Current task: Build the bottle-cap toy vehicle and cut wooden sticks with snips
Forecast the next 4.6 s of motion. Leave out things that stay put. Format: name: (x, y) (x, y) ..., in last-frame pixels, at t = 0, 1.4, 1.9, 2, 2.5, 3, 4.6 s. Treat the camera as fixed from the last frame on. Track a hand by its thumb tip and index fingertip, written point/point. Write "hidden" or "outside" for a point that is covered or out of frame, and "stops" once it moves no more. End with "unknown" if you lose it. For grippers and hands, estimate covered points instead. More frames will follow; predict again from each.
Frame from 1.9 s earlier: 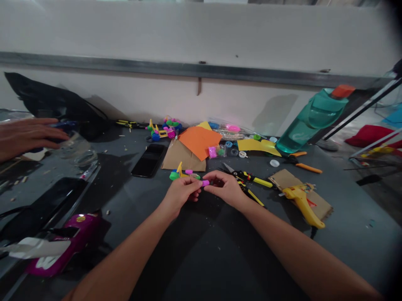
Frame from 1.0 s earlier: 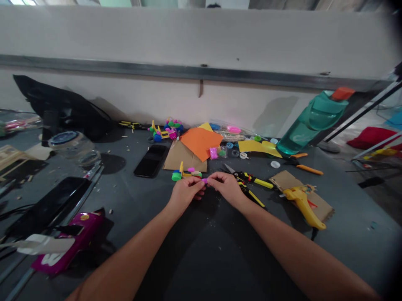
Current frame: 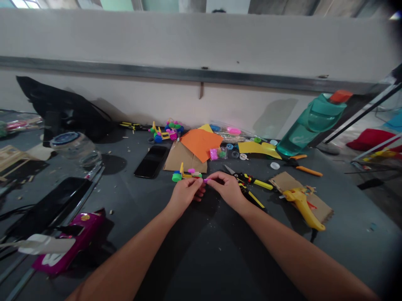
yellow hot glue gun: (301, 203) (301, 203) (301, 203) (301, 203) (301, 203) (301, 203) (324, 183)
left hand: (204, 180)/(205, 185) (205, 182)/(206, 183) (206, 182)/(206, 184) (206, 182)/(206, 185) (207, 184)/(206, 188) stops
right hand: (208, 181)/(207, 181) (210, 179)/(209, 183) (207, 182)/(208, 183) (207, 182)/(208, 184) (206, 183)/(207, 185) (208, 181)/(208, 180) (298, 195)/(282, 193)

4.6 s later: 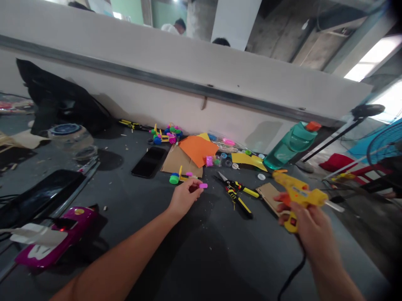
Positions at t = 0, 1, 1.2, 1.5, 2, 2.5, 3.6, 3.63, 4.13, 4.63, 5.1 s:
yellow hot glue gun: (300, 194) (229, 206) (229, 206) (230, 206) (231, 205) (230, 206) (229, 206) (229, 207) (232, 205) (233, 206) (249, 201)
right hand: (280, 202)/(268, 201) (223, 212)/(219, 218) (223, 211)/(219, 220) (222, 211)/(219, 222) (224, 211)/(222, 222) (223, 213)/(222, 225) (222, 213)/(220, 225) (222, 213)/(220, 225) (225, 211)/(222, 221) (226, 212)/(222, 219) (251, 204)/(241, 206)

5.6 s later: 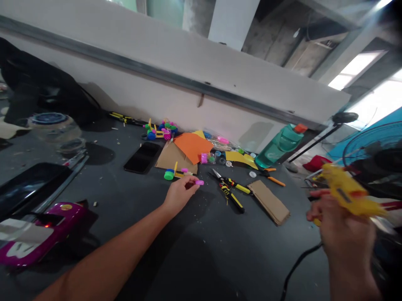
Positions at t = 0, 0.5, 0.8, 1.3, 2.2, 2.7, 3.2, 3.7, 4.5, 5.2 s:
small pink plastic piece: (200, 182) (199, 182) (199, 182) (196, 180) (198, 181) (199, 180) (194, 172) stops
yellow hot glue gun: (344, 192) (272, 202) (273, 206) stops
left hand: (198, 186)/(199, 182) (198, 186)/(199, 182) (198, 185)/(199, 182) (196, 183)/(196, 180) (196, 181)/(198, 184) (192, 180)/(192, 187) (184, 183)/(181, 182) (184, 184)/(181, 181) (185, 182)/(183, 177) (184, 182)/(182, 178)
right hand: (307, 196)/(303, 197) (269, 204)/(280, 200) (230, 184)/(229, 176) (206, 182)/(204, 173) (203, 184)/(201, 179) (204, 182)/(202, 178) (198, 174)/(198, 172) (196, 172)/(196, 171) (194, 174)/(195, 172) (192, 174)/(192, 172)

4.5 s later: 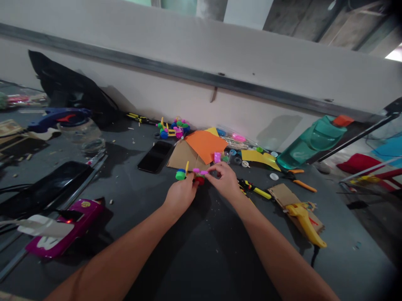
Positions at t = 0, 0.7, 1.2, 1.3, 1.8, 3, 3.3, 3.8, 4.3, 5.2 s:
right hand: (207, 174)/(207, 172) (205, 174)/(205, 172) (204, 174)/(204, 173) (204, 174)/(203, 173) (204, 175)/(203, 172) (206, 180)/(199, 173) (209, 180)/(202, 172) (207, 181)/(200, 174) (205, 182)/(198, 174) (209, 180)/(202, 172)

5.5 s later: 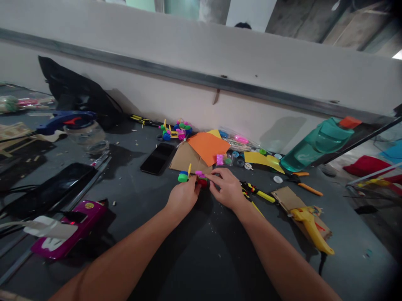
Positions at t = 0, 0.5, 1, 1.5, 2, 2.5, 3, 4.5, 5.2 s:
small pink plastic piece: (202, 176) (202, 176) (202, 176) (203, 176) (203, 176) (203, 175) (203, 177) (202, 157) (202, 157)
bottle-cap toy vehicle: (192, 177) (192, 177) (192, 177) (193, 177) (192, 177) (192, 177) (192, 180) (193, 159) (193, 159)
left hand: (199, 185)/(197, 179) (198, 185)/(196, 180) (198, 185)/(196, 180) (198, 185)/(197, 179) (198, 186)/(197, 179) (198, 186)/(197, 181) (201, 192)/(197, 195) (202, 186)/(200, 190) (193, 180)/(198, 178)
right hand: (212, 183)/(204, 175) (213, 183)/(205, 176) (210, 183)/(203, 173) (213, 181)/(207, 172) (211, 183)/(206, 173) (211, 182)/(206, 170) (202, 188)/(201, 176) (214, 190)/(215, 178) (215, 191)/(216, 180)

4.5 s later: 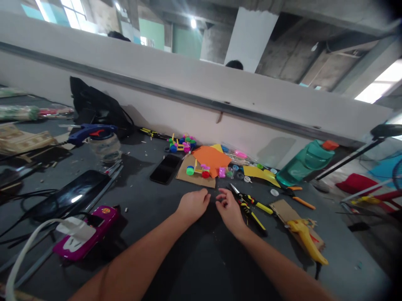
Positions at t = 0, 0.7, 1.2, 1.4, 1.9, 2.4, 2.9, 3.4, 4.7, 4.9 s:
clear bag of pink and green pieces: (225, 172) (225, 172) (225, 172) (225, 172) (225, 172) (225, 172) (225, 172) (226, 172) (217, 199) (216, 197)
left hand: (208, 196)/(205, 199) (199, 190)/(204, 188) (201, 189)/(205, 188) (203, 189)/(207, 188) (207, 190)/(211, 190) (206, 193)/(212, 191) (205, 193)/(211, 193) (206, 193)/(211, 193) (211, 196)/(214, 194) (209, 195)/(212, 193)
right hand: (219, 200)/(220, 188) (220, 201)/(220, 191) (220, 200)/(220, 191) (220, 200)/(220, 191) (221, 202)/(219, 191) (218, 205)/(215, 193) (221, 192)/(217, 184) (227, 177)/(228, 172) (223, 193)/(221, 196) (221, 190)/(220, 193)

